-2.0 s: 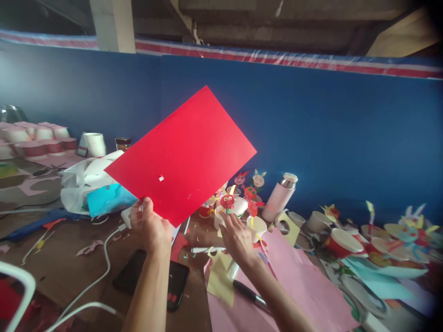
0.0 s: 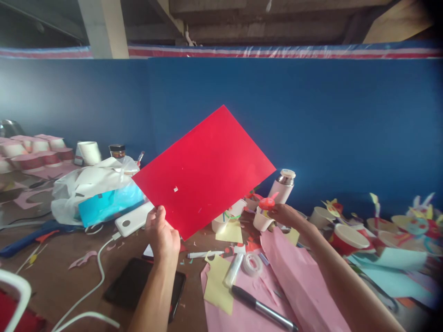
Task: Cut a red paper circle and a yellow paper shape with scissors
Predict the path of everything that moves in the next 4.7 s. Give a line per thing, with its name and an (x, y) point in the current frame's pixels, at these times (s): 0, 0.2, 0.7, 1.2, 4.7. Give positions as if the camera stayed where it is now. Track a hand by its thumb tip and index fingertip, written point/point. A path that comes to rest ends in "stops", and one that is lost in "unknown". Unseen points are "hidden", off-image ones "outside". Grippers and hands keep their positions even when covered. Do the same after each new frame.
red paper sheet: (205, 172) (205, 171) (206, 172) (208, 173) outside
small paper cup with red paper figure: (263, 219) (263, 219) (261, 237) stops
black and silver marker: (264, 309) (264, 309) (264, 309) (264, 309) (241, 283)
left hand: (165, 204)/(162, 207) (165, 204)/(162, 206) (164, 205)/(162, 206) (167, 205)/(164, 208) (240, 305)/(240, 312)
right hand: (269, 213)/(269, 210) (268, 212)/(267, 208) (282, 217)/(278, 211) (263, 228)/(265, 224) unknown

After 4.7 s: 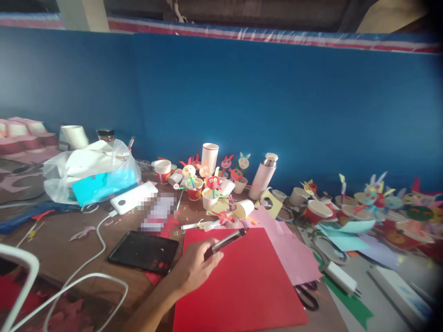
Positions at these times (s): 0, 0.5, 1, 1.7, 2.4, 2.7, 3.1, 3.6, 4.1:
red paper sheet: (237, 277) (237, 277) (232, 276) (245, 270) (247, 260) (248, 253) (249, 257) (251, 263) (248, 263)
black and silver marker: (225, 243) (229, 278) (242, 245) (251, 240) (255, 235) (260, 235) (262, 225) stops
pink paper sheet: (232, 314) (232, 314) (232, 314) (232, 314) (232, 314) (232, 314) (232, 314) (228, 309) (217, 314)
left hand: (222, 255)/(223, 261) (219, 290)/(227, 276) unknown

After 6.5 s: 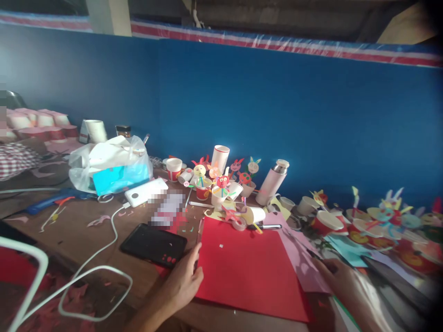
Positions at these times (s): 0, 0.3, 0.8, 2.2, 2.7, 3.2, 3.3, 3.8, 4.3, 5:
black-handled scissors: (320, 261) (298, 251) (286, 251) (277, 246) stops
left hand: (201, 269)/(202, 244) (201, 271)/(205, 243) (203, 277)/(206, 259) (235, 306)/(237, 294) (233, 306)/(236, 295) (233, 308)/(236, 295) (233, 307)/(236, 295) (228, 307)/(227, 300) (226, 304)/(225, 299) (223, 302)/(222, 301)
right hand: (308, 257)/(317, 270) (299, 263)/(310, 275) (301, 262)/(298, 262) (317, 281)/(312, 282) (331, 263)/(322, 254) (324, 248)/(321, 247) (328, 245)/(325, 244) (263, 259)/(258, 255) (263, 241)/(262, 246) (248, 227)/(245, 231)

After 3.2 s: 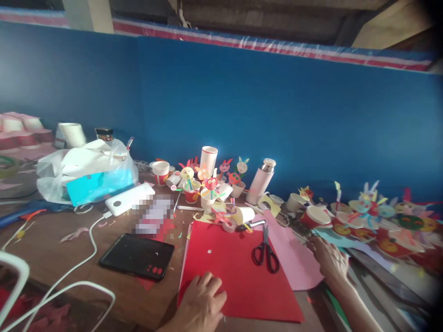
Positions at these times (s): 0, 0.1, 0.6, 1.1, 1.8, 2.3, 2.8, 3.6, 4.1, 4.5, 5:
small paper cup with red paper figure: (244, 216) (244, 216) (244, 216) (244, 216) (244, 216) (244, 216) (239, 212) (248, 203) (244, 203) stops
clear tape roll: (228, 225) (228, 225) (228, 225) (228, 225) (230, 225) (227, 245) stops
left hand: (222, 316)/(226, 302) (222, 316)/(226, 302) (218, 314)/(217, 307) (217, 311)/(216, 306) (212, 311)/(212, 309) (207, 303)/(203, 303) unknown
right hand: (311, 243)/(308, 243) (314, 240)/(312, 239) (253, 261)/(248, 257) (252, 243)/(251, 247) (237, 229)/(235, 233) (239, 236)/(237, 237) (243, 220)/(237, 207) (251, 193)/(253, 192) (249, 194)/(250, 192) (246, 201)/(245, 201) (228, 211)/(230, 209)

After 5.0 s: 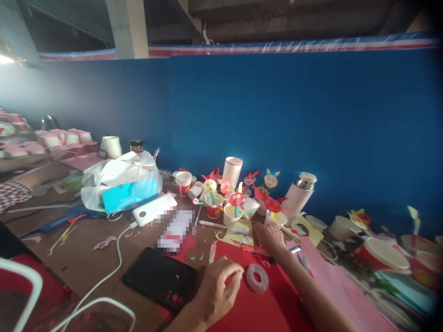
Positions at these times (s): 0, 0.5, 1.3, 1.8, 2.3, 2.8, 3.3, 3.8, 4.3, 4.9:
small pink paper cutout: hidden hidden (257, 256) (257, 262) (256, 263) (260, 262) (260, 263) (259, 263) (262, 258) (273, 267)
left hand: (238, 273)/(243, 280) (242, 268)/(248, 275) (255, 263)/(252, 264) (255, 262)/(253, 269) (252, 264)/(249, 271) (258, 269)/(258, 258) (259, 275)/(266, 269) (254, 260)/(256, 266) (258, 260)/(256, 263) (267, 264)/(266, 265)
right hand: (255, 231)/(257, 228) (258, 239)/(252, 239) (264, 257)/(263, 273) (262, 264)/(258, 275) (259, 264)/(266, 280) (263, 263)/(267, 281) (263, 266)/(269, 283) (262, 267)/(271, 285) (274, 256)/(266, 260) (279, 270)/(270, 266)

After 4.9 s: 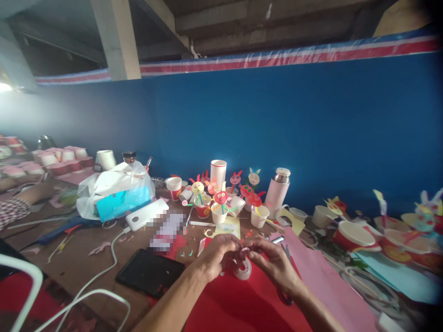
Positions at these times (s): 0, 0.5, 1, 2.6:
small pink paper cutout: (244, 250) (246, 242) (249, 234) (241, 216)
left hand: (239, 248)/(240, 249) (238, 236)/(245, 245) (239, 229)/(240, 229) unknown
right hand: (248, 251)/(243, 249) (248, 242)/(246, 245) (258, 231)/(254, 232) (244, 215)/(246, 213)

